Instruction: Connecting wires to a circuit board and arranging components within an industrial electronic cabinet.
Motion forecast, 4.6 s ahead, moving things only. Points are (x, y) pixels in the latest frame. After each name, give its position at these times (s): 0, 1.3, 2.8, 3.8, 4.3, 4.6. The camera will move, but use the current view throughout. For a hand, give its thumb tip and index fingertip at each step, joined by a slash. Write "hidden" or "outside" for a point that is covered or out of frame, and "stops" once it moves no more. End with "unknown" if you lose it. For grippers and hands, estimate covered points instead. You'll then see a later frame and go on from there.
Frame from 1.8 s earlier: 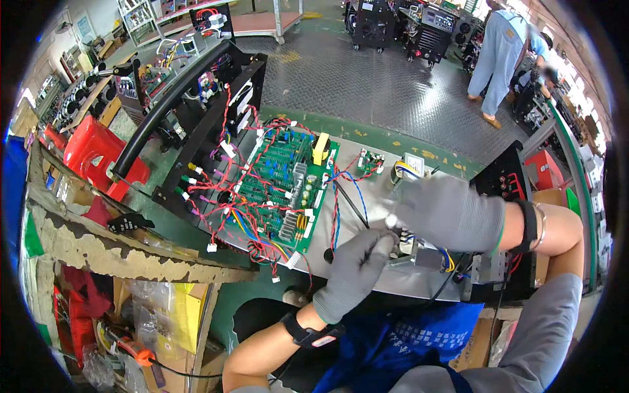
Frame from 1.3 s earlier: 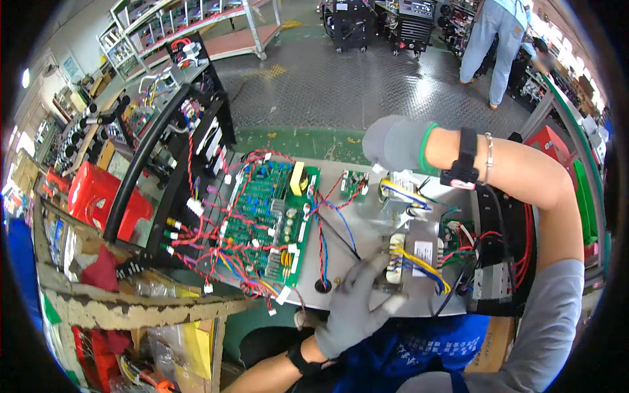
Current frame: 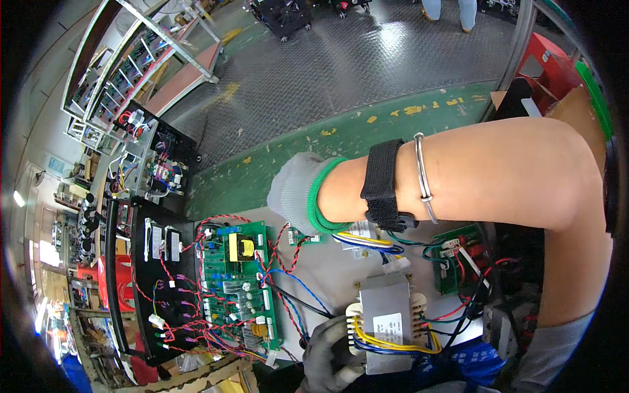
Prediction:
long yellow and blue wire harness of the large transformer: (395, 346) (395, 346) outside (299, 364) (298, 367) outside
left hand: (360, 369)/(344, 326) (369, 355)/(355, 318) (320, 362)/(317, 324) (267, 340)/(270, 349) (272, 352)/(278, 355) (249, 372)/(264, 365)
right hand: (316, 216)/(309, 203) (317, 210)/(317, 197) (384, 370)/(349, 356) (318, 337)/(328, 326) (330, 341)/(336, 336) (280, 373)/(285, 365)

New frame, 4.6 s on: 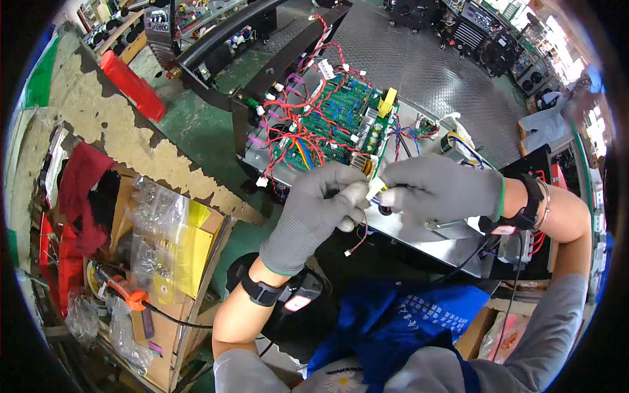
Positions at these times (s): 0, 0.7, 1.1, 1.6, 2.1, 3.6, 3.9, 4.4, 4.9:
long yellow and blue wire harness of the large transformer: (383, 193) (438, 193) (443, 199) (447, 202) (425, 194) stops
short yellow and blue wire harness of the small transformer: (466, 147) (466, 147) (466, 147) (466, 147) (466, 147) (439, 138) (417, 125) hidden hidden
left hand: (364, 184)/(367, 191) (324, 184)/(330, 184) (327, 188)/(329, 185) (336, 216)/(338, 213) (334, 214)/(336, 212) (432, 136)/(423, 113) (422, 117)/(405, 113) (359, 238)/(364, 249) (330, 225)/(339, 220)
right hand: (397, 198)/(394, 197) (392, 188)/(387, 179) (384, 174)/(391, 182) (387, 188)/(395, 202) (402, 184)/(398, 171) (454, 150)/(450, 137) (426, 142)/(420, 133) (408, 170)/(409, 164) (408, 176)/(404, 166)

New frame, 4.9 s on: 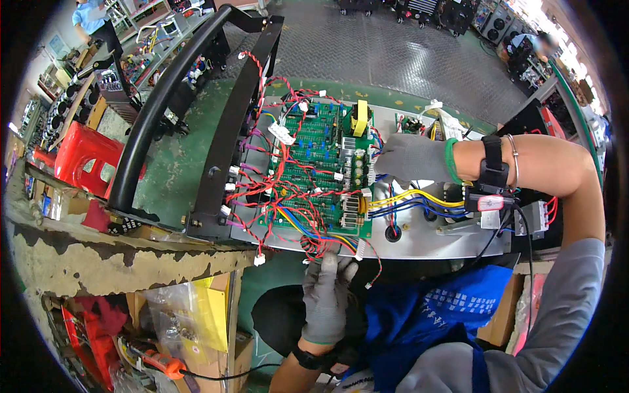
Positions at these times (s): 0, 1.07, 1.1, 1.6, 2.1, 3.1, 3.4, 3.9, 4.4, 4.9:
short yellow and blue wire harness of the small transformer: hidden (433, 130) (434, 130) (437, 126) (435, 129) (432, 134) (427, 150) stops
left hand: (327, 258)/(336, 247) (334, 256)/(340, 258) (334, 256)/(341, 259) (335, 255)/(343, 262) (337, 257)/(344, 259) (340, 252)/(347, 257) (334, 257)/(341, 253) (326, 240)/(327, 227) (336, 240)/(337, 229) (339, 243)/(341, 237)
right hand: (398, 179)/(391, 169) (380, 175)/(392, 178) (378, 176)/(390, 178) (383, 179)/(392, 181) (377, 180)/(392, 186) (393, 177)/(395, 168) (535, 195)/(521, 156) (562, 222)/(578, 212) (565, 205)/(563, 198) (472, 277)/(463, 271)

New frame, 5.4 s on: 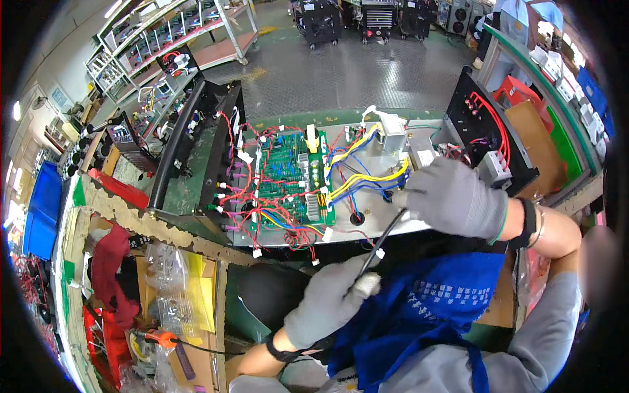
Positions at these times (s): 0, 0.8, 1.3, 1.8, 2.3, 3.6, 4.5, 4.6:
black cable with white connector: (387, 231) (305, 158) (388, 123) (382, 129) (374, 132) stops
left hand: (375, 279)/(368, 256) (296, 152)/(303, 149) (289, 203)/(291, 191) (288, 194)/(284, 192) (298, 205)/(297, 199) (243, 237)/(240, 235) (269, 235)/(257, 241) (274, 238)/(258, 245)
right hand: (420, 212)/(411, 201) (316, 151)/(311, 150) (340, 179)/(343, 176) (339, 187)/(342, 184) (330, 194)/(341, 187) (301, 225)/(309, 209) (263, 114)/(266, 117) (246, 87)/(258, 98)

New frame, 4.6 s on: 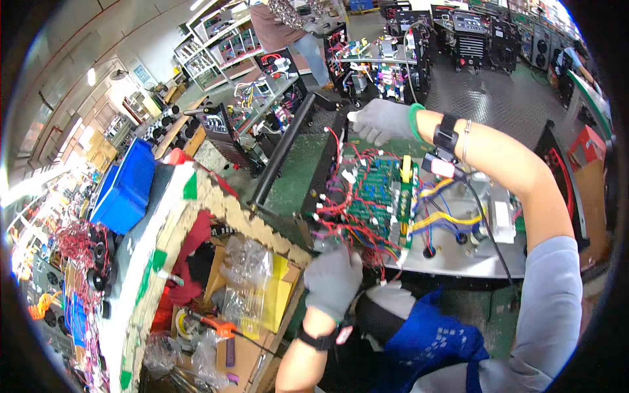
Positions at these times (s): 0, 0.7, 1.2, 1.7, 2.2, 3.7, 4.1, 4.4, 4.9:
red and black twisted wire with white connector: hidden (368, 224) (378, 208) stops
left hand: (358, 255)/(341, 258) (346, 196)/(363, 188) (360, 185)/(368, 179) (353, 189)/(362, 183) (359, 188)/(363, 182) (361, 186)/(371, 185) stops
right hand: (353, 110)/(364, 123) (404, 255)/(399, 239) (374, 155)/(375, 152) (354, 161)/(357, 166) (356, 174)/(367, 175) (350, 181)/(354, 177) (353, 184)/(350, 183) stops

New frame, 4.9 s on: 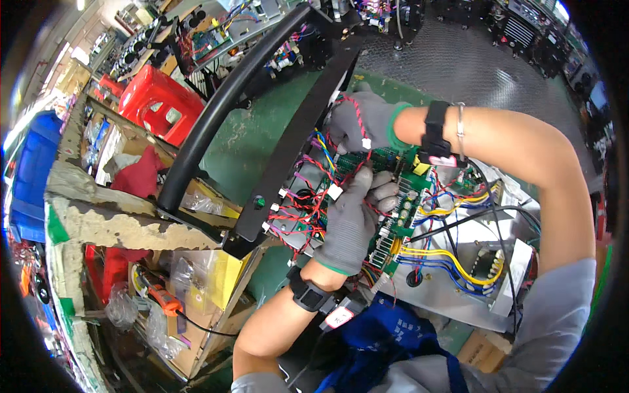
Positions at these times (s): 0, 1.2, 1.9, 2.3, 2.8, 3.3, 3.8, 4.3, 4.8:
red and black twisted wire with white connector: (375, 209) (366, 196) (356, 140) (362, 161) (363, 160) (361, 162) (359, 162) hidden hidden
left hand: (364, 168)/(374, 170) (397, 220)/(399, 207) (389, 216)/(376, 195) (398, 228)/(379, 193) (399, 226)/(380, 196) (399, 226)/(382, 197) (395, 227)/(382, 202) (346, 240)/(333, 228) (317, 224)/(312, 223)
right hand: (347, 148)/(346, 140) (390, 199)/(388, 201) (380, 152)/(388, 141) (348, 137)/(353, 121) (352, 135)/(345, 130) (354, 139)/(348, 132) (353, 141)/(354, 132) (353, 175)/(369, 169) (351, 182)/(364, 172)

